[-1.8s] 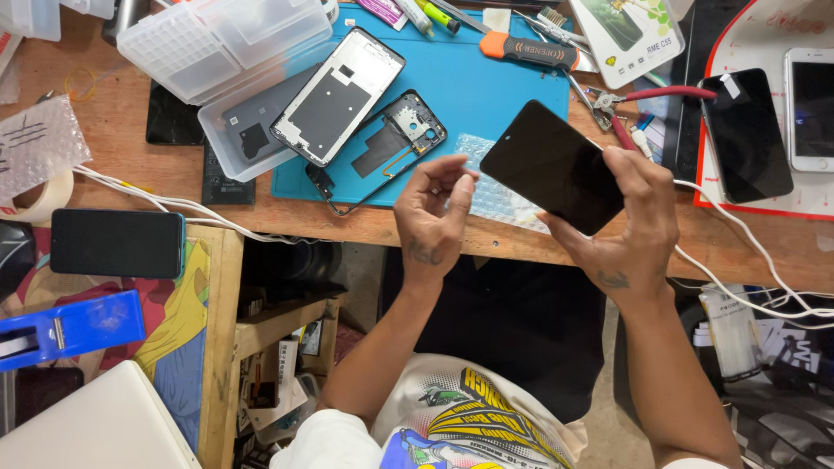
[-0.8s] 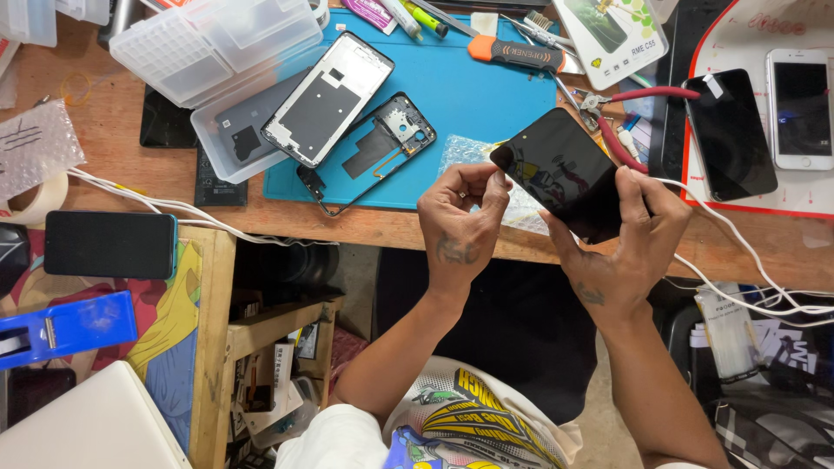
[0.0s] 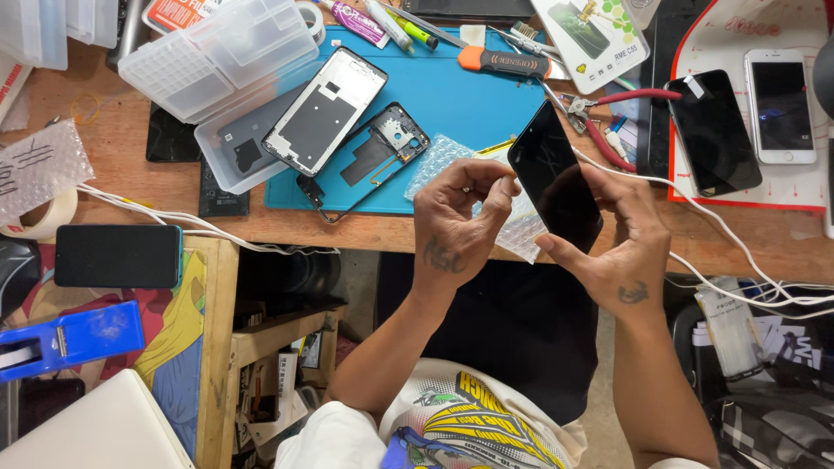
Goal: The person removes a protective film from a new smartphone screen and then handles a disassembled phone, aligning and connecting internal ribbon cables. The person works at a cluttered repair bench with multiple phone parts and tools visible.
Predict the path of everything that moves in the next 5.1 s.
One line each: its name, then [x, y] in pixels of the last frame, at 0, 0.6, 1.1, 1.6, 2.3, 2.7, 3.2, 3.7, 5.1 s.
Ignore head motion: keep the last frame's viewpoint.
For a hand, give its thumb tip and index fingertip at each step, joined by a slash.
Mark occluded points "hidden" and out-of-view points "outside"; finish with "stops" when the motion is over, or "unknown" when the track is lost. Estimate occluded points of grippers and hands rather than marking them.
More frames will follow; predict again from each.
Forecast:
smartphone screen with orange ribbon cable: [555, 179] [574, 177] [573, 178] [569, 184] [569, 206] [572, 211] [576, 202] [601, 201] [591, 222]
clear bubble wrap pouch: [480, 198] [478, 195] [478, 196] [478, 197] [452, 211] stops
red protective film: hidden hidden hidden hidden hidden [586, 255] [592, 252] [618, 252] [604, 276]
left hand: [508, 183]/[512, 175] [509, 173]/[511, 172] [511, 178]/[508, 182] [523, 187]/[522, 185] [536, 181]/[540, 177] [538, 178]/[542, 170] [537, 177]/[543, 170] [450, 184]/[442, 185] [530, 181]/[537, 142]
right hand: [535, 236]/[587, 170] [541, 224]/[632, 181] [539, 226]/[625, 180] [554, 242]/[601, 178] [602, 239]/[568, 203] [609, 235]/[560, 217] [625, 225]/[561, 215] [651, 233]/[594, 213] [663, 234]/[583, 206]

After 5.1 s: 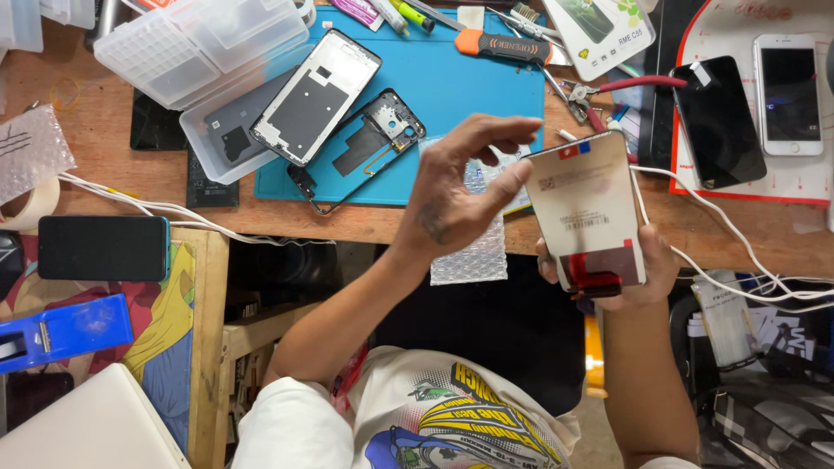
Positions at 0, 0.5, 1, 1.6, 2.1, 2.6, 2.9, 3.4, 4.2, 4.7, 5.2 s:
smartphone screen with orange ribbon cable: [586, 212] [578, 225] [578, 227] [577, 222] [582, 223] [577, 223] [574, 215] [590, 218] [637, 203] [644, 204] [671, 210]
clear bubble wrap pouch: [469, 228] [469, 228] [469, 228] [469, 228] [469, 228] [469, 228] [469, 228] [469, 228] [469, 228] [471, 217] [497, 213]
red protective film: [598, 267] [581, 274] [581, 276] hidden hidden hidden hidden [586, 274] [622, 265] [626, 267] [648, 274]
left hand: [525, 170]/[533, 129] [563, 175]/[559, 153] [559, 170]/[553, 157] [553, 166]/[545, 160] [575, 169]/[561, 152] [559, 167]/[561, 148] [560, 164]/[548, 137] [560, 162]/[540, 141] [450, 193]/[459, 177] [461, 228]/[438, 200] [470, 213]/[458, 186]
right hand: [659, 225]/[578, 196] [627, 257]/[559, 221] [624, 266]/[566, 228] [597, 270]/[582, 213] [602, 274]/[570, 223] [592, 273]/[571, 216] [590, 274]/[570, 219] [642, 249]/[573, 210] [699, 240]/[614, 203] [705, 245]/[619, 204] [734, 256]/[646, 210]

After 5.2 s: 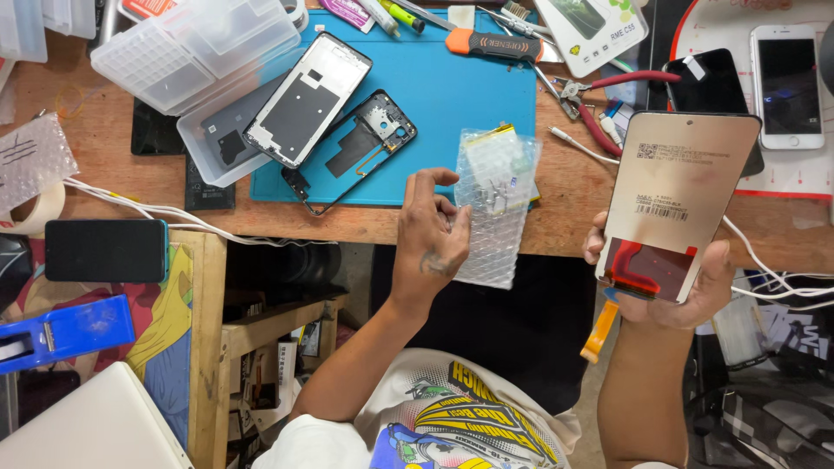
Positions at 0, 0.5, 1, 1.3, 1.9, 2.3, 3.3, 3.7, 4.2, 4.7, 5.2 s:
smartphone screen with orange ribbon cable: [671, 205] [720, 226] [712, 197] [704, 196] [616, 250] [575, 228] [574, 230] [583, 234] [585, 233] [592, 241] [611, 245]
clear bubble wrap pouch: [494, 210] [586, 51] [635, 34] [622, 51] stops
red protective film: [649, 270] [685, 288] [665, 257] [617, 247] [541, 219] [524, 197] [531, 193] [535, 190] [528, 200] [517, 197] [500, 175]
left hand: [467, 210]/[456, 183] [540, 14]/outside [575, 2]/[556, 2] [479, 113]/[481, 93] [532, 250]/[542, 229] [510, 231]/[517, 215] [523, 238]/[520, 212] [526, 226]/[506, 199] [519, 221]/[516, 218] [487, 194]/[485, 197] [473, 181]/[467, 184]
right hand: [736, 251]/[646, 205] [785, 277]/[686, 224] [766, 245]/[673, 196] [692, 263]/[656, 170] [537, 271]/[624, 199] [536, 284]/[632, 210] [529, 282]/[620, 230] [530, 280]/[626, 228] [530, 269]/[613, 195] [548, 273]/[632, 202] [573, 270]/[673, 212]

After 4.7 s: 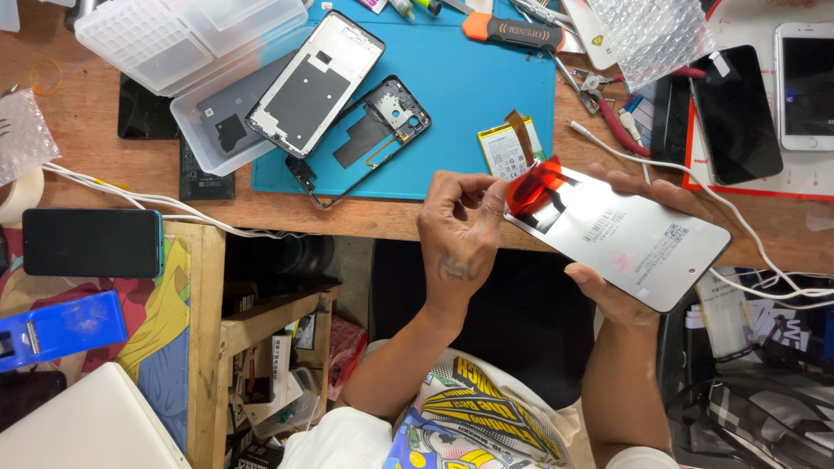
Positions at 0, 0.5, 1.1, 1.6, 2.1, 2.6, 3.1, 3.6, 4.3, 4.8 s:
smartphone screen with orange ribbon cable: [616, 234] [635, 239] [683, 245] [663, 250] [624, 237] [526, 189] [526, 179] [528, 174] [535, 171] [527, 167]
red protective film: [534, 188] [519, 165] [510, 52] [514, 42] stops
left hand: [506, 184]/[501, 187] [494, 170]/[486, 173] [490, 54]/[468, 9] [528, 147]/[535, 143] [547, 228]/[516, 158] [487, 191]/[447, 134] [493, 183]/[459, 135] [492, 173]/[458, 139] [507, 158]/[497, 133] [438, 125]/[443, 129]
right hand: [568, 268]/[661, 195] [594, 265]/[702, 206] [670, 270]/[739, 198] [602, 279]/[716, 188] [602, 284]/[669, 178] [580, 219]/[592, 149] [551, 226]/[574, 148] [551, 223]/[573, 138] stops

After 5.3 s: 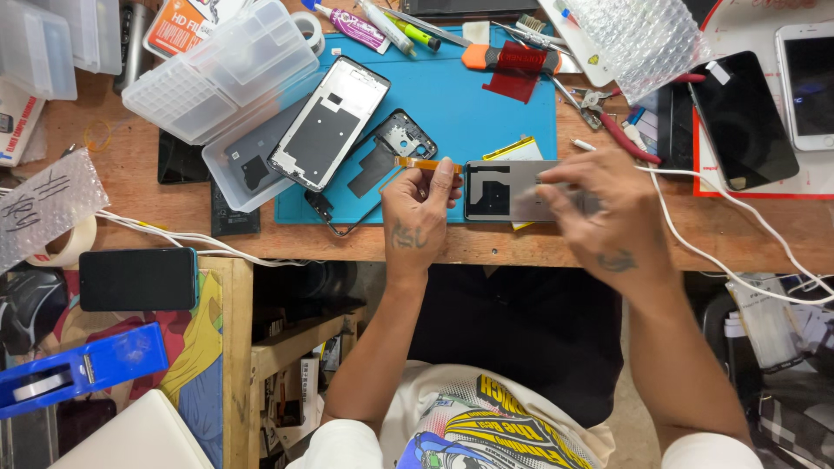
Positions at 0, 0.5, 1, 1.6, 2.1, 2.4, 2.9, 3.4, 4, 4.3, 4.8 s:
smartphone screen with orange ribbon cable: [532, 190] [533, 189] [528, 190] [527, 190] [528, 190] [532, 189] [532, 186] [526, 188] [520, 194] [522, 199] [518, 219]
clear adhesive liner with blue tab: hidden hidden hidden hidden [482, 188] [487, 183] [490, 210] [492, 186] [494, 156] stops
left hand: [449, 160]/[459, 175] [462, 165]/[470, 171] [467, 163]/[475, 169] [462, 165]/[471, 171] [437, 164]/[441, 176] [437, 164]/[441, 175] [435, 162]/[441, 176] [444, 162]/[450, 169] [461, 165]/[462, 171] [465, 170]/[464, 176] [420, 207]/[436, 184]
right hand: [539, 192]/[548, 177] [478, 176]/[477, 167] [476, 172]/[475, 169] [483, 173]/[482, 172] [496, 172]/[504, 180] [501, 180]/[507, 190] [508, 207]/[513, 218] [545, 106]/[558, 111] [542, 240]/[529, 151] [549, 242]/[536, 153] [539, 258]/[536, 185]

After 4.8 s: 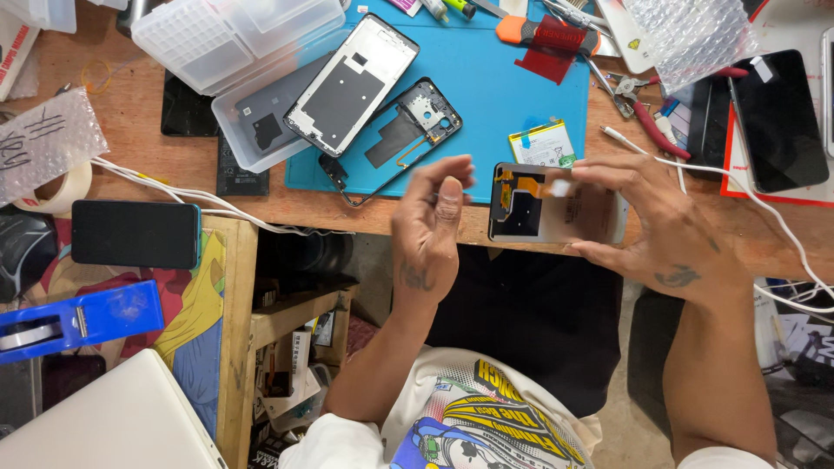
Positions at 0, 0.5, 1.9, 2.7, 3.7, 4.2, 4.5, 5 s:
left hand: [458, 182]/[472, 160] [483, 206]/[511, 191] [485, 209]/[509, 190] [494, 214]/[507, 189] [493, 215]/[505, 190] [495, 217]/[505, 193] stops
right hand: [570, 248]/[579, 170] [560, 249]/[556, 193] [532, 250]/[553, 191] [550, 192]/[561, 197] [543, 199]/[558, 201] stops

